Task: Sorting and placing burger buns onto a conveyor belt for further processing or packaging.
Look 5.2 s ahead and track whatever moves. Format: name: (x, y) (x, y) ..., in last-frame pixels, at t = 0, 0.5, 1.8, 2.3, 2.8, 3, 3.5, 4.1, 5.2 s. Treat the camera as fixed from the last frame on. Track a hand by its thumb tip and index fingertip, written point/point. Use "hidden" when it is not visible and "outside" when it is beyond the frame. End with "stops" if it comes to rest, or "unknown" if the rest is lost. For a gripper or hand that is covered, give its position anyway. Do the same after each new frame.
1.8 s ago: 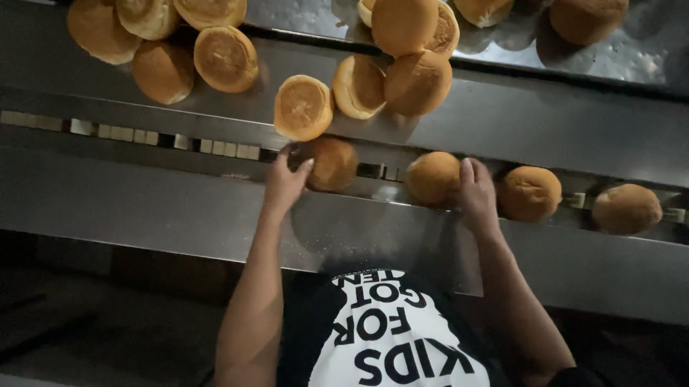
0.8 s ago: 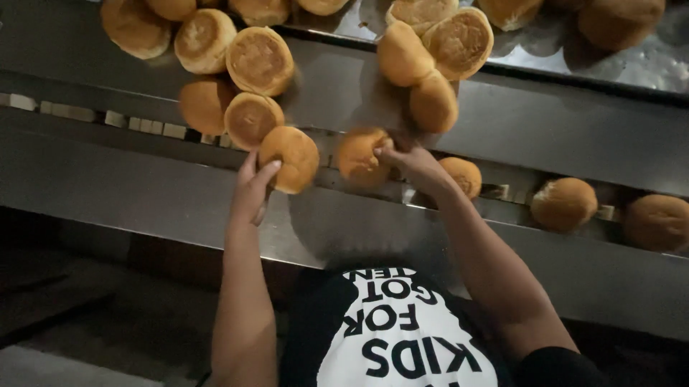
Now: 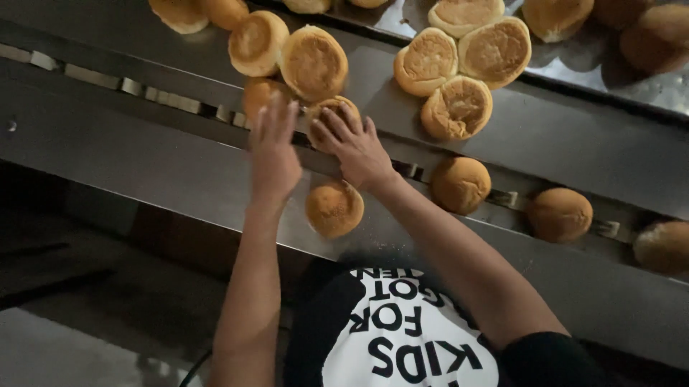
golden burger bun: (334, 121) (410, 166) (562, 223) (562, 223) (562, 223) (562, 223) (562, 223) hidden hidden
golden burger bun: (264, 102) (291, 118) (581, 222) (581, 222) (581, 222) (581, 222) (581, 222) (581, 222) hidden
golden burger bun: (313, 63) (350, 80) (329, 117) (386, 164) (470, 189) stops
golden burger bun: (258, 43) (258, 43) (308, 147) (307, 134) (397, 164) stops
golden burger bun: (456, 108) (456, 108) (456, 108) (456, 108) (451, 99) (439, 119) (459, 144) (634, 245) (634, 245)
golden burger bun: (425, 61) (425, 61) (425, 61) (425, 61) (425, 61) (401, 61) (379, 72) (379, 125) (363, 126)
golden burger bun: (494, 52) (494, 52) (494, 52) (494, 52) (494, 52) (494, 52) (426, 48) (423, 113) (405, 190)
golden burger bun: (466, 13) (466, 13) (466, 13) (466, 13) (466, 13) (466, 13) (414, 9) (389, 80) (325, 105)
left hand: (284, 146)/(291, 100) (343, 115)/(339, 92) (302, 158)/(293, 142) (288, 146)/(266, 129) (370, 131)/(387, 89) (393, 97)/(443, 64) (386, 75)/(377, 51) (377, 136)/(388, 107) (352, 137)/(330, 112)
right hand: (348, 167)/(316, 123) (423, 150)/(425, 156) (351, 161)/(333, 116) (412, 147)/(421, 171) (431, 122)/(458, 79) (439, 109)/(430, 105) (480, 128)/(451, 131) (407, 143)/(416, 97) (411, 194)/(404, 188)

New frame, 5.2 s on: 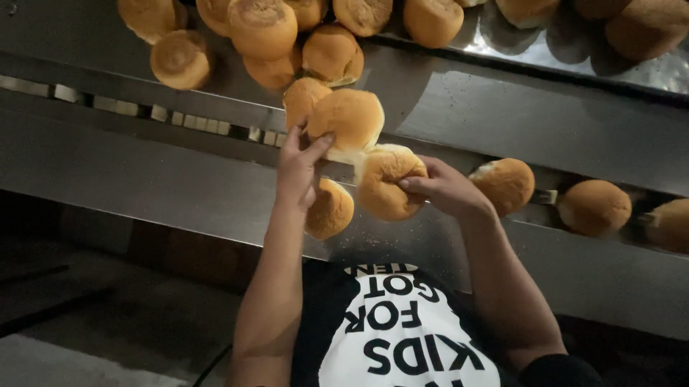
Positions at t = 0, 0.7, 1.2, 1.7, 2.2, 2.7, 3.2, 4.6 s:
golden burger bun: (328, 209) (328, 209) (328, 202) (283, 136) (343, 144) (390, 159) (432, 180) (432, 180)
golden burger bun: (344, 121) (433, 169) (433, 169) (433, 169) (433, 169) (433, 169) (433, 169) hidden
golden burger bun: (392, 182) (473, 181) (514, 190) (514, 190) (514, 190) (514, 190) hidden hidden
golden burger bun: (305, 102) (305, 102) (305, 102) (312, 120) (427, 168) (478, 179) (540, 193) (540, 193)
golden burger bun: (433, 18) (433, 18) (433, 18) (433, 18) (433, 18) (422, 4) (385, 141) (465, 175)
golden burger bun: (333, 55) (333, 55) (333, 55) (333, 55) (333, 55) (333, 55) (335, 52) (640, 201)
left hand: (336, 134)/(312, 112) (361, 172)/(354, 144) (345, 225)/(336, 184) (302, 155)/(271, 115) (373, 174)/(357, 131) (412, 188)/(408, 147) (350, 88)/(338, 37) (331, 87)/(320, 64)
right hand: (398, 185)/(392, 180) (475, 178)/(486, 162) (362, 170)/(349, 138) (313, 149)/(315, 97) (430, 201)/(427, 148) (412, 37)/outside (395, 131)/(396, 112) (401, 178)/(421, 146)

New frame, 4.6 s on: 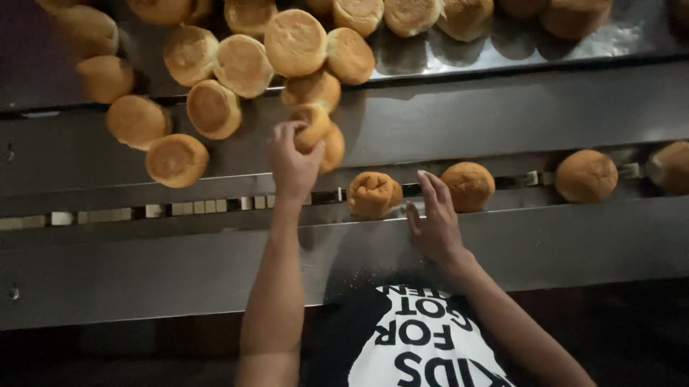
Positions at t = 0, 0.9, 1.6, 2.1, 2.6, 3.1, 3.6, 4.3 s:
golden burger bun: (328, 147) (404, 202) (562, 181) (562, 181) (562, 181) (562, 181) (562, 181) hidden
golden burger bun: (309, 126) (371, 214) (636, 174) stops
golden burger bun: hidden (386, 143) (384, 137) (393, 124) (366, 190) (658, 162) stops
golden burger bun: (213, 109) (213, 109) (213, 109) (305, 191) (338, 197) (374, 203) (369, 191) (561, 172)
golden burger bun: (191, 55) (191, 55) (191, 55) (191, 55) (278, 187) (349, 249) (306, 281) (315, 280)
golden burger bun: (243, 66) (243, 66) (243, 66) (243, 66) (262, 139) (339, 173) (307, 231) (380, 188)
left hand: (321, 144)/(306, 128) (273, 196)/(280, 200) (380, 202)/(366, 188) (337, 196)/(294, 179) (266, 198)/(261, 184) (299, 244)/(298, 235) (277, 285)/(273, 257) (289, 312)/(269, 254)
right hand: (409, 205)/(418, 172) (364, 217)/(374, 210) (383, 162)/(389, 120) (408, 102)/(402, 105) (384, 196)/(373, 167) (364, 227)/(361, 167) (391, 211)/(362, 181) (393, 208)/(384, 170)

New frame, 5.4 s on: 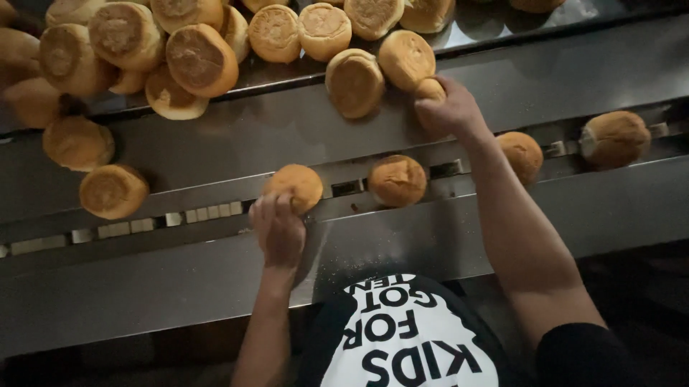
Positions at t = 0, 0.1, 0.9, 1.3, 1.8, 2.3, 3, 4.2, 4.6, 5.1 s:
golden burger bun: (294, 188) (295, 191) (390, 182) (390, 182) (390, 182) (390, 182) (390, 182) hidden hidden hidden
golden burger bun: (431, 99) (414, 111) (302, 220) (242, 209) (347, 204) (347, 204) (347, 204) (347, 204) (347, 204) hidden
golden burger bun: (407, 59) (399, 55) (373, 101) (383, 87) (375, 181) (458, 179) (458, 179) (458, 179) hidden hidden
golden burger bun: (355, 83) (355, 83) (355, 83) (355, 83) (355, 83) (326, 107) (275, 200) (237, 226) stops
golden burger bun: (113, 191) (113, 191) (113, 191) (113, 191) (113, 191) (138, 209) (200, 210) (121, 262) stops
golden burger bun: hidden hidden hidden hidden hidden hidden hidden outside (8, 262) outside
golden burger bun: (276, 33) (276, 33) (276, 33) (276, 33) (276, 33) (276, 33) (276, 33) (289, 102) (257, 178) (286, 197)
left hand: (288, 209)/(290, 196) (288, 215)/(290, 199) (313, 222)/(293, 204) (254, 202)/(233, 197) (210, 186)/(167, 175) (176, 209)/(155, 213) (223, 226)/(218, 203) (119, 211)/(139, 198) (126, 242)/(142, 238) (233, 226)/(193, 201)
right hand: (414, 106)/(425, 79) (403, 95)/(406, 89) (342, 204)/(348, 172) (387, 110)/(396, 73) (399, 165)/(400, 138) (361, 137)/(357, 110) (320, 231)/(299, 203) (291, 130)/(303, 81) (266, 167)/(266, 150) (250, 240)/(251, 204)

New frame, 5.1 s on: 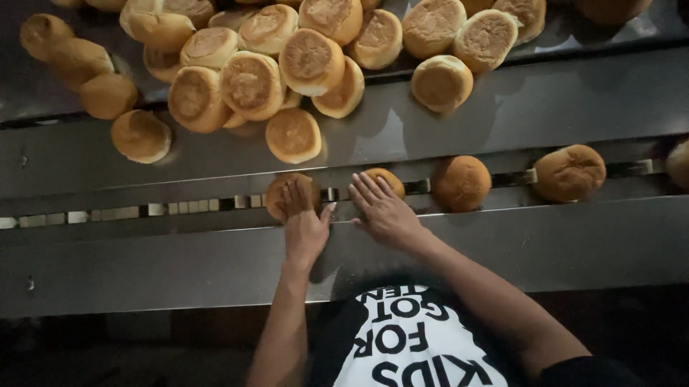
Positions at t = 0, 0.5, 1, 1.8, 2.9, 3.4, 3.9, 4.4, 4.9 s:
golden burger bun: (292, 197) (582, 159) (582, 159) (582, 159) (582, 159) (582, 159) hidden hidden hidden
golden burger bun: (381, 186) (425, 184) (425, 184) (425, 184) hidden hidden hidden hidden hidden
golden burger bun: (293, 135) (293, 129) (280, 158) (257, 196) (559, 194) stops
golden burger bun: (441, 83) (439, 82) (421, 120) (372, 181) (543, 166) (543, 166) (543, 166) (543, 166) hidden
golden burger bun: hidden hidden hidden hidden (278, 34) (363, 123) (374, 189) (417, 188) (506, 186)
golden burger bun: hidden hidden hidden hidden hidden (343, 140) (291, 196) (341, 193) (388, 190)
golden burger bun: hidden hidden hidden hidden (405, 108) (405, 108) (405, 108) (405, 108) (391, 118)
left hand: (335, 206)/(301, 180) (319, 152)/(295, 143) (259, 149)/(269, 151) (304, 214)/(280, 198) (270, 120)/(258, 82) (368, 159)/(321, 109) (303, 227)/(271, 186) (358, 218)/(334, 190) (333, 149)/(322, 106)
right hand: (347, 222)/(349, 189) (430, 115)/(435, 71) (411, 132)/(416, 133) (349, 221)/(347, 193) (339, 61)/(339, 32) (389, 147)/(376, 152) (397, 179)/(407, 185) (402, 174)/(409, 157) (383, 144)/(383, 120)

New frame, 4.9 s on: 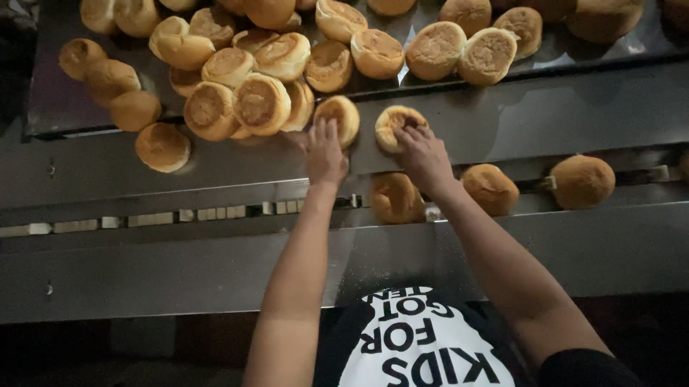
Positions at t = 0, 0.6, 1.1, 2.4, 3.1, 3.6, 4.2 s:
golden burger bun: (336, 120) (270, 200) (309, 196) (530, 172) stops
golden burger bun: (401, 129) (365, 197) (392, 194) (529, 188) (529, 188) hidden hidden
golden burger bun: hidden hidden hidden (362, 182) (420, 193) stops
golden burger bun: hidden hidden hidden (241, 160) (365, 194) (376, 200) (431, 191)
golden burger bun: hidden hidden hidden (277, 148) (277, 148) (277, 148) (340, 191)
cluster of three buns: hidden hidden hidden (274, 103) (274, 103) (275, 103) (264, 120)
left hand: (345, 160)/(334, 119) (263, 213)/(241, 193) (349, 214)/(323, 190) (220, 171)/(221, 153) (328, 195)/(289, 162) (285, 188)/(268, 164) (260, 171)/(269, 165)
right hand: (392, 155)/(393, 131) (387, 200)/(388, 176) (376, 227)/(381, 198) (376, 172)/(373, 177) (371, 212)/(382, 163) (363, 206)/(361, 172) (357, 193)/(351, 166)

